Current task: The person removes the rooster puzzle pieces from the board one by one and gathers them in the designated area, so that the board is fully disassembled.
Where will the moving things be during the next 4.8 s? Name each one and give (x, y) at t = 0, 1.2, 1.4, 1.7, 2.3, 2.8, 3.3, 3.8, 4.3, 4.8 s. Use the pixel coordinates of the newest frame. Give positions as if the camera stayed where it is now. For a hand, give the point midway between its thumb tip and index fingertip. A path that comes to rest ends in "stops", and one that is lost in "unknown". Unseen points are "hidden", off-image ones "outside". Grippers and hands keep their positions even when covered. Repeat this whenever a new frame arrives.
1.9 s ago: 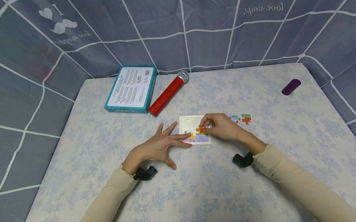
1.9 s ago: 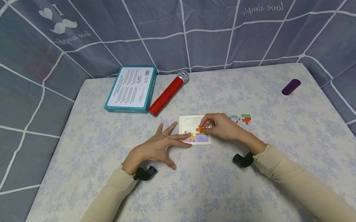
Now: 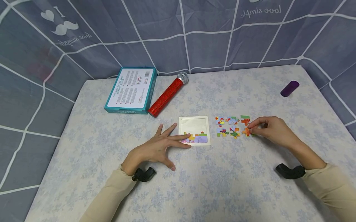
right hand: (248, 130) (224, 131) (208, 135) (190, 138) stops

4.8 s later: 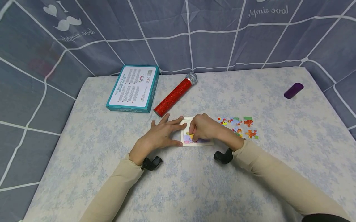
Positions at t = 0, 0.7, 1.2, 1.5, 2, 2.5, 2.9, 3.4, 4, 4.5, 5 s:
purple and pink corner puzzle piece: (187, 139) (187, 139) (187, 139) (188, 139) (194, 141) (218, 150) (226, 152) stops
right hand: (190, 138) (189, 138) (189, 139) (188, 138) (195, 137) (219, 147) (226, 148) (227, 147) (225, 142) (203, 138) (199, 138)

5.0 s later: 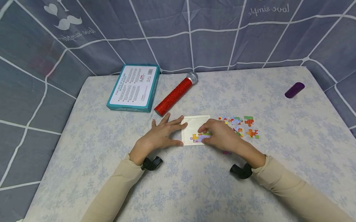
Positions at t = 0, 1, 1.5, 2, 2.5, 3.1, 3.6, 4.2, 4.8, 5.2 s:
yellow and purple puzzle piece: (195, 138) (196, 138) (215, 141) (239, 148) stops
purple and green corner puzzle piece: (205, 136) (205, 136) (205, 136) (205, 136) (205, 136) (205, 136) (205, 136) (206, 137) (211, 136) (243, 142)
right hand: (199, 137) (198, 136) (219, 138) (241, 145) (244, 145) (239, 140) (213, 133) (205, 134) (211, 131) (241, 135)

